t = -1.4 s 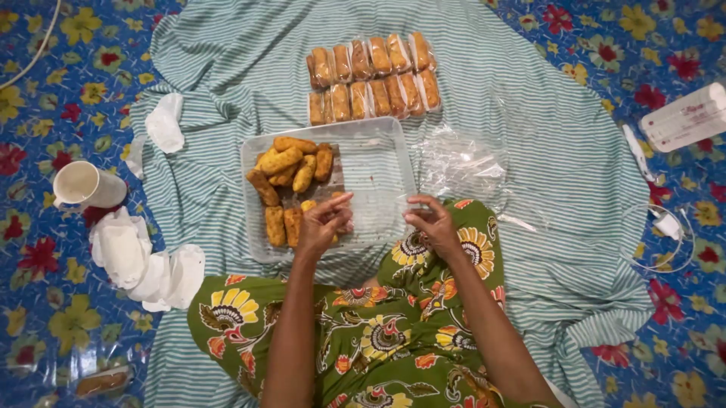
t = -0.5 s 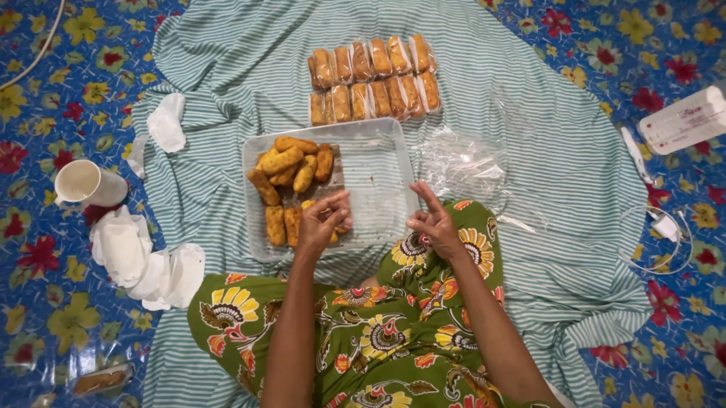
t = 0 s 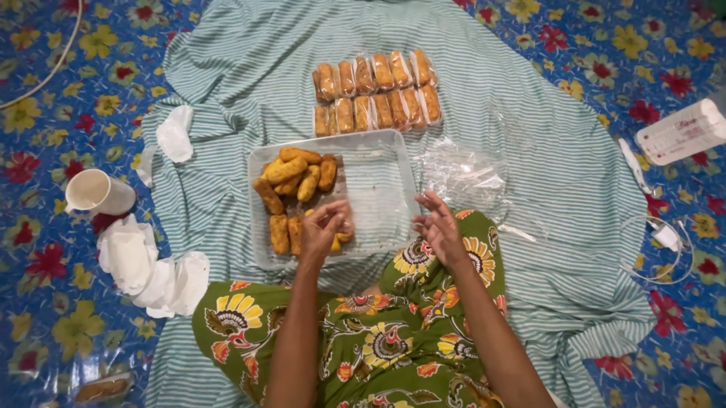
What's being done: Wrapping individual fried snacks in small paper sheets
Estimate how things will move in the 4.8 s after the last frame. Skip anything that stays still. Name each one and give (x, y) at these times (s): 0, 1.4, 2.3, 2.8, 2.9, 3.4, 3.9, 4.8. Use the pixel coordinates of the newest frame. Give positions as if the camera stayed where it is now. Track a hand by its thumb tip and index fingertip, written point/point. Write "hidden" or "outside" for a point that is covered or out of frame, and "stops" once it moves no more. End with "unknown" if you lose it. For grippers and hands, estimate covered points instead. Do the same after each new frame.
small clear plastic wrapper: (388, 221) (387, 223) (384, 221) (386, 221) (386, 221) (385, 221) (383, 219) (389, 205)
left hand: (343, 216)/(341, 201) (339, 218)/(337, 207) (339, 216)/(339, 205) (339, 218)/(339, 207) (339, 217)/(339, 207) (338, 218)/(337, 207) (337, 216)/(337, 205) (364, 222)/(363, 211)
right hand: (433, 213)/(427, 192) (437, 217)/(426, 200) (435, 215)/(422, 198) (434, 215)/(423, 199) (434, 215)/(423, 199) (432, 216)/(422, 199) (432, 214)/(421, 197) (411, 183)/(398, 170)

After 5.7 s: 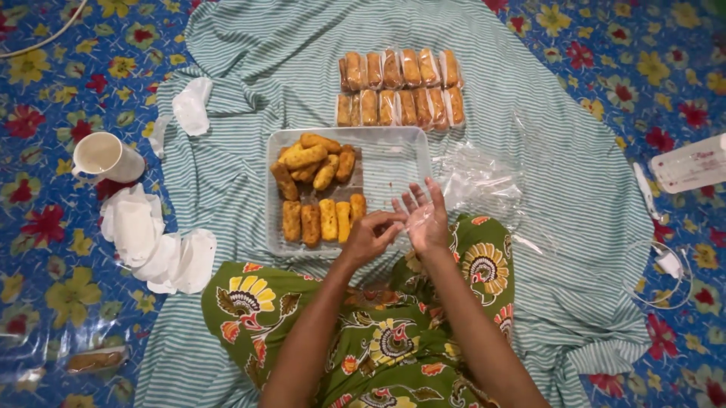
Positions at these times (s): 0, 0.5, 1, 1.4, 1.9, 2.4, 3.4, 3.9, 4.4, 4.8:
small clear plastic wrapper: (420, 222) (451, 225) (451, 231) (452, 231) (451, 230) (448, 225) stops
left hand: (402, 229)/(406, 217) (344, 194)/(342, 194) (321, 190)/(320, 187) (353, 202)/(349, 205) (383, 223)/(382, 224) (333, 196)/(333, 190) (186, 255)/(177, 253) (172, 256)/(170, 257) (192, 252)/(187, 251) (189, 254)/(183, 239)
right hand: (437, 186)/(428, 178) (471, 194)/(451, 183) (470, 203)/(453, 189) (469, 204)/(453, 190) (466, 204)/(449, 188) (463, 198)/(446, 182) (464, 191)/(445, 180) stops

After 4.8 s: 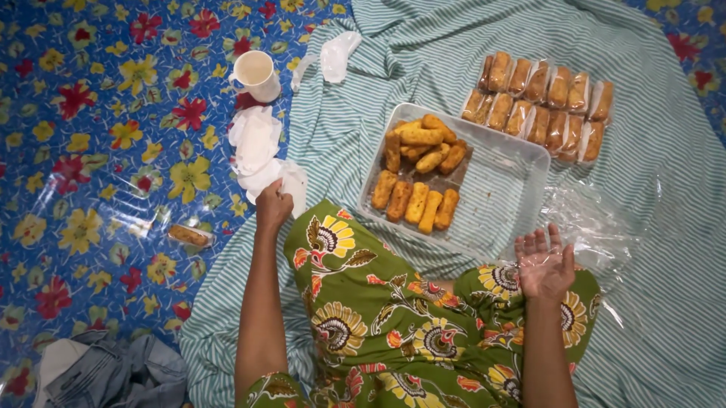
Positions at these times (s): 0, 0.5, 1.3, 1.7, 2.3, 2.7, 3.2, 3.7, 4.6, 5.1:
white oval paper liner: (290, 187) (293, 192) (344, 159) (439, 186) (484, 221) (480, 216) stops
small clear plastic wrapper: (541, 269) (542, 268) (538, 266) (536, 270) (538, 272) (560, 252) (600, 232) hidden hidden hidden
left hand: (285, 197)/(283, 182) (287, 194)/(284, 199) (338, 155)/(331, 158) (432, 184)/(428, 177) (480, 221)/(482, 203) (482, 214)/(480, 195) (417, 192)/(415, 181) (427, 221)/(420, 208) (437, 227)/(442, 217) (440, 236)/(439, 214)
right hand: (575, 245)/(555, 226) (576, 244)/(556, 225) (570, 245)/(553, 224) (566, 254)/(552, 232) (567, 258)/(553, 236) (585, 247)/(566, 226) (595, 228)/(632, 238) (509, 201)/(512, 187) (446, 206)/(449, 208) (451, 201)/(457, 199)

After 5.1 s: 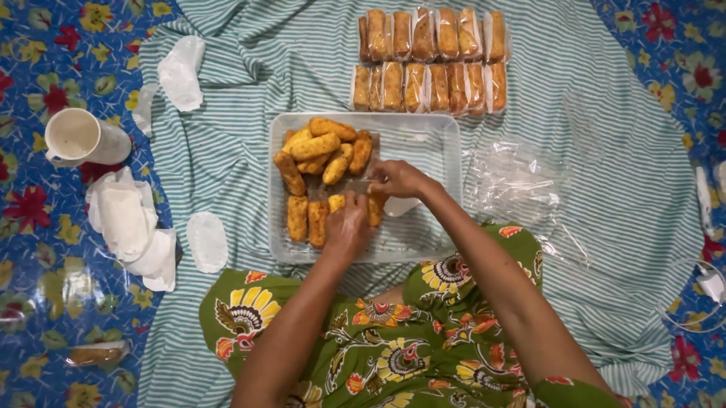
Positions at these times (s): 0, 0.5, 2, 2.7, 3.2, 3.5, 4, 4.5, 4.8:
golden fried snack roll: (374, 210) (370, 202) (406, 187) (409, 191) (404, 194) (404, 194) (404, 194) (409, 194) (412, 197)
white oval paper liner: (400, 204) (400, 204) (418, 191) (415, 195) (411, 200) (411, 200) (411, 200) (418, 186) (419, 186)
left hand: (371, 230)/(362, 208) (374, 216)/(363, 193) (401, 199)/(391, 186) (399, 206)/(399, 188) (388, 186)/(387, 177) (385, 190)/(386, 187) (389, 190)/(387, 188) (402, 204)/(395, 192) (407, 213)/(401, 197)
right hand: (369, 190)/(376, 182) (367, 190)/(370, 184) (417, 210)/(424, 197) (422, 206)/(420, 201) (429, 203)/(427, 200) (431, 202)/(430, 200) (438, 197)/(433, 195) (436, 195)/(420, 198) (436, 195)/(419, 201)

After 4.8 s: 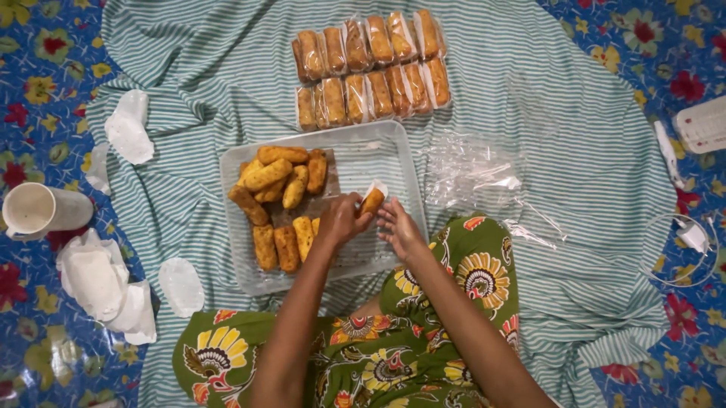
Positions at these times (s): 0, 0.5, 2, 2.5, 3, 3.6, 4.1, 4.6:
golden fried snack roll: (371, 204) (369, 208) (383, 238) (385, 231) (372, 234) (372, 235) (345, 228) (349, 226)
white oval paper liner: (378, 192) (382, 186) (396, 211) (399, 206) (382, 209) (383, 211) (352, 202) (359, 200)
left hand: (369, 220)/(360, 206) (367, 215)/(362, 211) (371, 275)/(364, 258) (382, 262)/(360, 231) (380, 253)/(364, 226) (378, 249)/(365, 229) (356, 245)/(339, 224) (359, 242)/(343, 221)
right hand: (396, 197)/(385, 205) (390, 211)/(389, 200) (387, 222)/(379, 205) (378, 220)/(379, 210) (381, 217)/(358, 213) (378, 222)/(373, 216) (396, 215)/(408, 174) (478, 139)/(485, 112)

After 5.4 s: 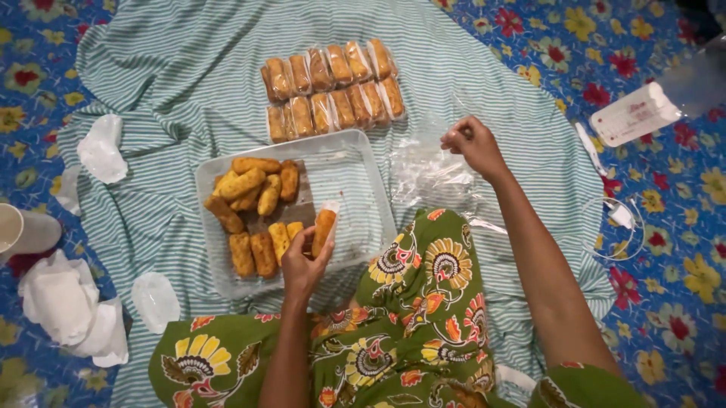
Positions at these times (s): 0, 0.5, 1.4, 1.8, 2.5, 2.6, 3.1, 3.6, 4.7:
golden fried snack roll: (323, 232) (324, 230) (334, 230) (361, 242) (398, 260) (399, 261) (384, 253) (362, 254) (368, 245)
white oval paper liner: (330, 210) (331, 208) (343, 209) (375, 221) (416, 249) (417, 250) (395, 235) (374, 233) hidden
small clear plastic wrapper: (437, 153) (443, 189) (432, 239) (431, 243) (435, 235) (436, 235) (421, 219) (392, 229) (378, 222)
left hand: (333, 245)/(316, 228) (332, 242)/(316, 225) (342, 243)/(327, 226) (366, 255)/(355, 235) (395, 280)/(392, 257) (395, 280)/(393, 257) (387, 270)/(377, 233) (373, 264)/(370, 235) (372, 262)/(348, 227)
right hand: (450, 133)/(453, 129) (470, 173)/(472, 173) (428, 255)/(425, 230) (439, 260)/(430, 237) (427, 240)/(426, 233) (426, 240)/(425, 233) (406, 239)/(406, 234) (378, 246)/(374, 242) (391, 207)/(386, 184)

